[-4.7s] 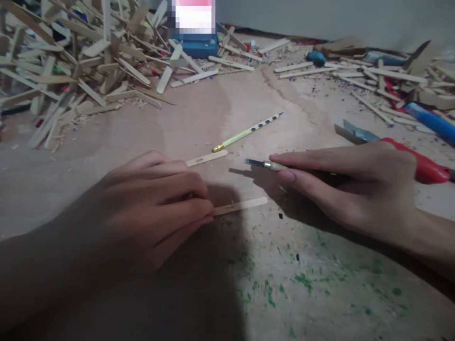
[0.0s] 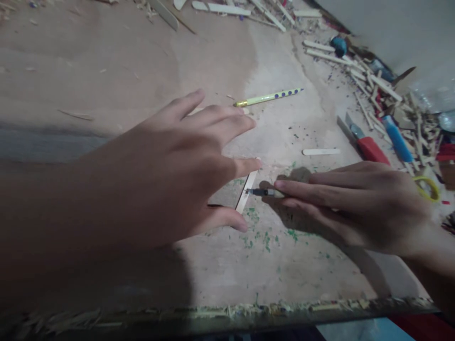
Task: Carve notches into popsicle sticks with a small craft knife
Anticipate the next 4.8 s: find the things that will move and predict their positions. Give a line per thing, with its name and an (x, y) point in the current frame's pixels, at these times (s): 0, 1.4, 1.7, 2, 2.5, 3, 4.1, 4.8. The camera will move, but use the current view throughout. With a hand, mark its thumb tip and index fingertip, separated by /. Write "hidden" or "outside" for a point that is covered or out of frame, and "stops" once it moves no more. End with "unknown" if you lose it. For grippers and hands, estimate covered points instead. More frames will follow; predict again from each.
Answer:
left hand: (248, 216)/(256, 161) (246, 211)/(253, 164) (240, 216)/(253, 162) (239, 215)/(258, 163) (238, 219)/(253, 165) (238, 221)/(256, 162) (241, 214)/(253, 163) (239, 217)/(257, 162)

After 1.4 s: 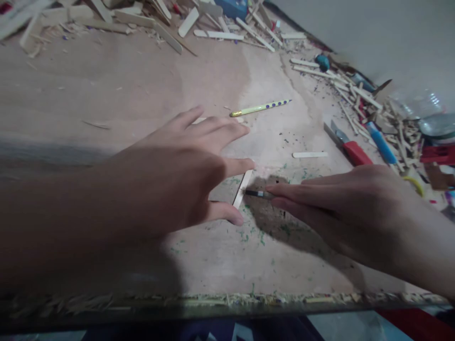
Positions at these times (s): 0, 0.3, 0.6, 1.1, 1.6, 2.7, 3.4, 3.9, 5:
left hand: (242, 209)/(248, 166) (237, 214)/(248, 165) (237, 213)/(253, 165) (236, 216)/(248, 167) (236, 219)/(251, 164) (238, 212)/(248, 165) (237, 215)/(251, 164) (237, 222)/(252, 168) (246, 203)/(247, 166)

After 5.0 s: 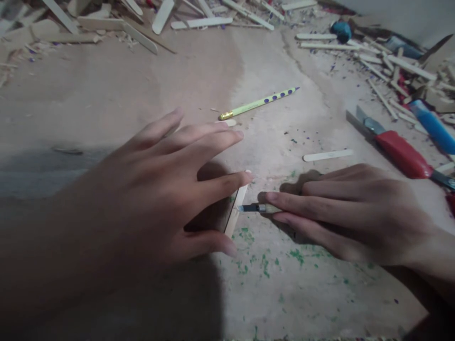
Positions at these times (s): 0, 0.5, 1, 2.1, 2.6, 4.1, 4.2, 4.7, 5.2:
small craft knife with wooden handle: (269, 208) (270, 202) (273, 199) (278, 199) (281, 200) (270, 199) stops
wooden popsicle stick: (236, 209) (238, 211) (237, 212) (227, 222) (238, 198) stops
left hand: (239, 230)/(244, 178) (244, 242)/(242, 183) (237, 238)/(241, 180) (202, 189)/(244, 196) (213, 188)/(229, 199) (212, 226)/(203, 226) (214, 240)/(203, 228) (209, 211)/(189, 235) (209, 212)/(194, 231)
right hand: (275, 213)/(262, 201) (275, 206)/(264, 190) (282, 207)/(268, 194) (283, 208)/(267, 188) (295, 205)/(278, 193) (280, 208)/(261, 198) (279, 207)/(261, 196) (276, 209)/(260, 195) (275, 211)/(259, 196)

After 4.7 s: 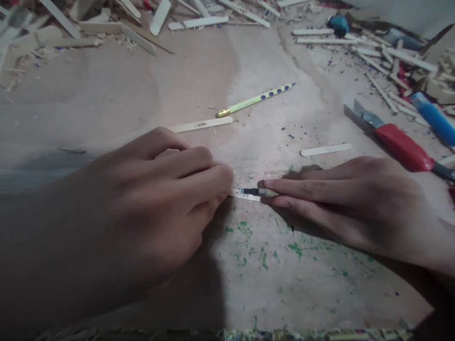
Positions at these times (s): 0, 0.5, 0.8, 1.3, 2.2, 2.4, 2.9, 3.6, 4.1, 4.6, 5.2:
small craft knife with wooden handle: (267, 192) (266, 192) (267, 195) (264, 195) (270, 195) (268, 194) (263, 192) (268, 182) (271, 180) (347, 149) hidden
wooden popsicle stick: (237, 193) (237, 193) (235, 194) (236, 194) (238, 194) (237, 194) (235, 192) (237, 193) (240, 192) (236, 181) (212, 161)
left hand: (208, 205)/(189, 229) (208, 206)/(194, 226) (216, 206)/(200, 222) (214, 207)/(207, 221) (207, 207)/(223, 210) (217, 208)/(213, 218) (212, 208)/(188, 227) (215, 203)/(211, 210) (212, 198)/(206, 223) (212, 180)/(212, 196) (172, 131)/(194, 146)
right hand: (273, 203)/(258, 189) (272, 204)/(257, 191) (273, 204)/(259, 188) (271, 203)/(257, 189) (275, 205)/(261, 191) (271, 204)/(258, 190) (268, 202)/(254, 189) (269, 191)/(261, 176) (272, 189)/(263, 175) (308, 162)/(300, 149) unknown

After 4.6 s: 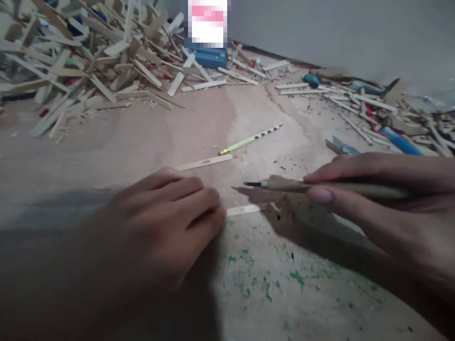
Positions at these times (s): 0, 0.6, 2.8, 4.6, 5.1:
small craft knife with wooden handle: (320, 188) (312, 94) (263, 156) (230, 186) (212, 195)
wooden popsicle stick: (235, 211) (214, 194) (224, 189) (222, 191) (221, 192)
left hand: (214, 212)/(214, 225) (182, 173)/(199, 180) (196, 196)/(202, 213) (190, 199)/(199, 219) (191, 199)/(191, 225)
right hand: (292, 197)/(286, 185) (266, 39)/(281, 100) (229, 92)/(315, 149) (196, 63)/(323, 142) unknown

